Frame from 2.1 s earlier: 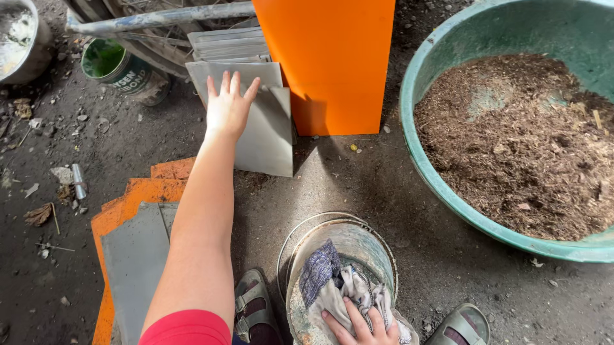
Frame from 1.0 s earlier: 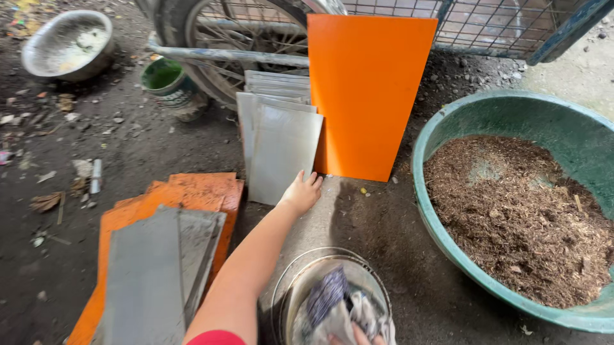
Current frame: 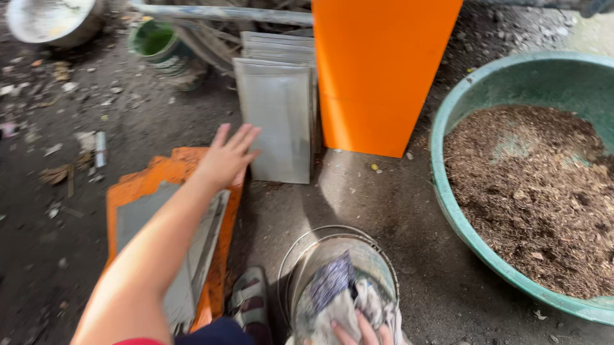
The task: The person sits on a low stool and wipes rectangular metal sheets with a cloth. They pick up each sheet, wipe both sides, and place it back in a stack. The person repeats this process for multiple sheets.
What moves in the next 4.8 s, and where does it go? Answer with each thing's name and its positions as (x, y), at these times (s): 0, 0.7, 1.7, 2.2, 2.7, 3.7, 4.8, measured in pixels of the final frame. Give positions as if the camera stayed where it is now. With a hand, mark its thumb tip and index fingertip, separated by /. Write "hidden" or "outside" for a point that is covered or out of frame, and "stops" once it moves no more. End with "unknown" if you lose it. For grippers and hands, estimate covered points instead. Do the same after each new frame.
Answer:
grey and purple cloth: (343, 305) (369, 273) (360, 277) (379, 254) (525, 296) (320, 263) (405, 219)
dull grey rectangular metal sheet: (144, 225) (144, 225) (142, 262) (78, 269) (240, 198) (347, 293) (330, 295)
left hand: (239, 162)/(257, 147) (169, 315)/(163, 300) (161, 295)/(168, 286) (88, 301)/(90, 287) (183, 310)/(194, 272) (283, 313)/(282, 305) (280, 298)/(267, 297)
right hand: (340, 341)/(338, 320) (362, 293)/(354, 267) (352, 307)/(344, 280) (374, 284)/(376, 257) (530, 291)/(554, 265) (321, 289)/(311, 265) (393, 221)/(392, 212)

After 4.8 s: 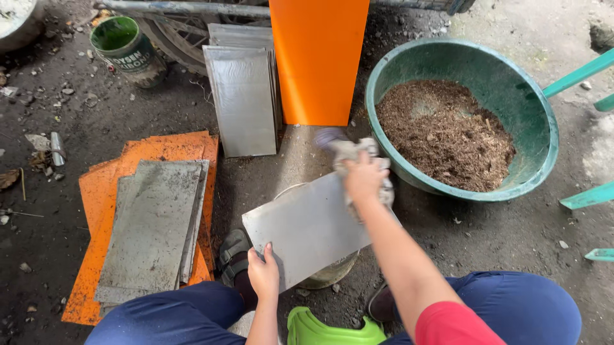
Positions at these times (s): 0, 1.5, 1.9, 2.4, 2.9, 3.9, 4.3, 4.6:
grey and purple cloth: (357, 163) (299, 216) (427, 182) (441, 179) (435, 186) (259, 230) (434, 197) (349, 180)
dull grey rectangular metal sheet: (309, 228) (325, 213) (318, 217) (305, 218) (270, 236) (316, 228) (312, 234) (304, 239)
left hand: (268, 239)/(255, 245) (271, 249)/(262, 245) (267, 246)/(233, 241) (367, 205)/(372, 198) (276, 160)/(267, 159) (243, 238)/(243, 233) (248, 233)/(248, 234) (248, 232)/(251, 235)
right hand: (348, 165)/(346, 160) (301, 240)/(297, 233) (423, 181)/(421, 168) (442, 176)/(438, 155) (433, 186)/(428, 164) (254, 243)/(254, 232) (412, 188)/(418, 178) (345, 199)/(339, 185)

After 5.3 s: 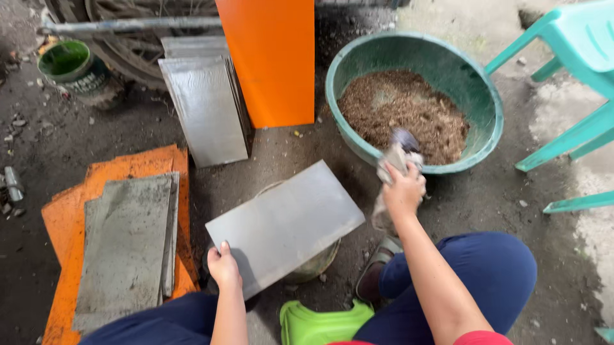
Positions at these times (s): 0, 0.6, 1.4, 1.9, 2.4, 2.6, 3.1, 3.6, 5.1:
grey and purple cloth: (396, 172) (303, 167) (221, 176) (415, 203) (376, 136) (371, 128) (351, 222) (383, 203) (284, 215)
dull grey rectangular metal sheet: (286, 228) (291, 232) (326, 196) (299, 227) (261, 207) (250, 210) (253, 210) (293, 180) (297, 221)
left hand: (221, 235)/(225, 238) (227, 233)/(230, 235) (230, 217)/(230, 216) (220, 229)/(222, 223) (173, 234)/(171, 231) (161, 240)/(162, 237) (165, 237)/(170, 236) (254, 200)/(261, 199) (263, 273)/(258, 267)
right hand: (386, 184)/(385, 165) (306, 181)/(304, 168) (236, 210)/(215, 187) (413, 180)/(408, 170) (385, 143)/(375, 118) (381, 135)/(375, 108) (353, 203)/(349, 194) (391, 193)/(389, 178) (304, 235)/(296, 222)

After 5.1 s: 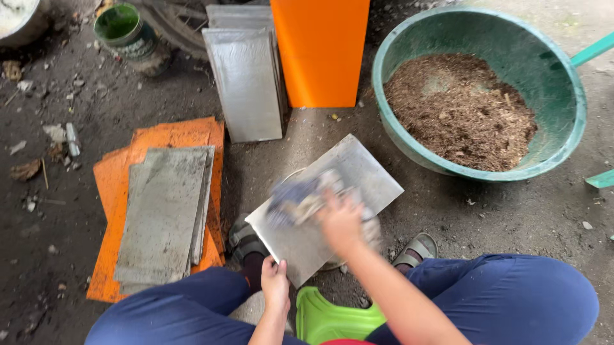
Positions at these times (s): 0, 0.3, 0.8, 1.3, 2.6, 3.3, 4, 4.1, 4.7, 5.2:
grey and purple cloth: (312, 201) (443, 173) (279, 211) (374, 172) (286, 204) (409, 127) (448, 170) (454, 166) (433, 171) (428, 179)
dull grey rectangular metal sheet: (324, 209) (323, 211) (330, 217) (366, 204) (323, 196) (328, 217) (311, 210) (307, 205) (332, 214) (308, 210)
left hand: (284, 256)/(281, 249) (280, 248)/(278, 240) (264, 233)/(268, 234) (277, 206)/(272, 198) (273, 230)/(260, 219) (280, 237)/(270, 228) (267, 232)/(270, 226) (278, 241)/(281, 239) (312, 146)/(300, 131) (257, 179)/(238, 185)
right hand: (330, 224)/(323, 211) (431, 149)/(433, 138) (276, 229)/(272, 224) (372, 199)/(364, 178) (286, 232)/(277, 223) (403, 137)/(408, 126) (437, 162)/(432, 148) (453, 164)/(448, 144) (435, 172)/(429, 149) (426, 177)/(420, 155)

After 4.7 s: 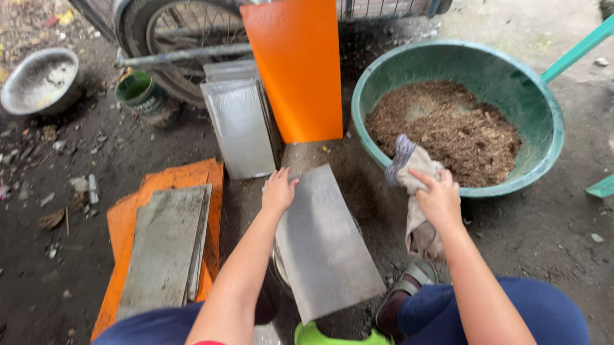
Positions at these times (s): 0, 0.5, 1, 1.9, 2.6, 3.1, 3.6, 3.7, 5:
grey and purple cloth: (417, 192) (412, 200) (247, 251) (263, 246) (368, 197) (395, 203) (350, 150) (280, 178) (374, 241)
dull grey rectangular metal sheet: (324, 241) (303, 240) (321, 232) (327, 239) (308, 242) (310, 238) (300, 222) (295, 224) (289, 229)
left hand: (300, 178)/(289, 164) (251, 213)/(235, 219) (253, 258)/(250, 262) (256, 250)/(255, 257) (255, 249)/(254, 264) (244, 239)/(248, 251) (246, 223)/(245, 220) (252, 229)/(250, 225) (218, 250)/(213, 247)
right hand: (420, 192)/(411, 171) (410, 198)/(402, 177) (248, 272)/(246, 263) (262, 263)/(261, 257) (368, 227)/(359, 212) (398, 197)/(397, 187) (364, 164)/(343, 131) (298, 204)/(275, 177) (358, 229)/(356, 209)

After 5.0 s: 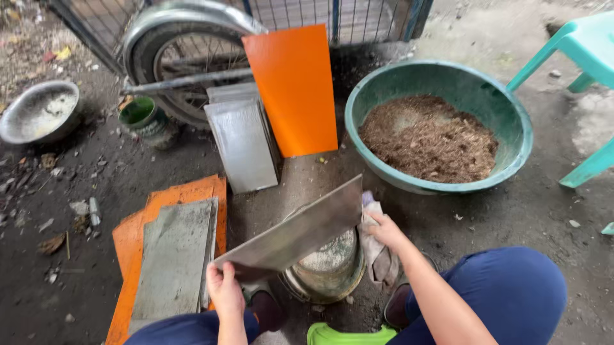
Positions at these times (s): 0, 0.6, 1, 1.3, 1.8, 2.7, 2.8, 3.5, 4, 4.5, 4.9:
grey and purple cloth: (376, 240) (432, 120) (368, 127) (374, 148) (389, 103) (340, 179) (352, 184) (412, 136) (391, 131) (382, 122) (374, 127)
dull grey rectangular metal sheet: (296, 233) (343, 189) (342, 200) (337, 198) (329, 198) (289, 219) (292, 221) (311, 201) (334, 204) (329, 203) (317, 210)
left hand: (229, 258)/(224, 254) (292, 245)/(277, 237) (344, 176)/(312, 141) (328, 186)/(307, 188) (314, 194)/(296, 201) (257, 234)/(254, 229) (251, 236)/(249, 231) (242, 249)/(245, 237) (285, 242)/(298, 248) (325, 261)/(323, 261) (348, 179)/(338, 163)
right hand: (360, 229)/(357, 212) (402, 138)/(402, 122) (368, 149)/(364, 133) (390, 149)/(374, 133) (405, 106)/(390, 87) (346, 180)/(341, 174) (354, 180)/(351, 174) (419, 136)/(409, 120) (399, 146)/(388, 127) (393, 150)/(381, 129) (373, 159)/(363, 137)

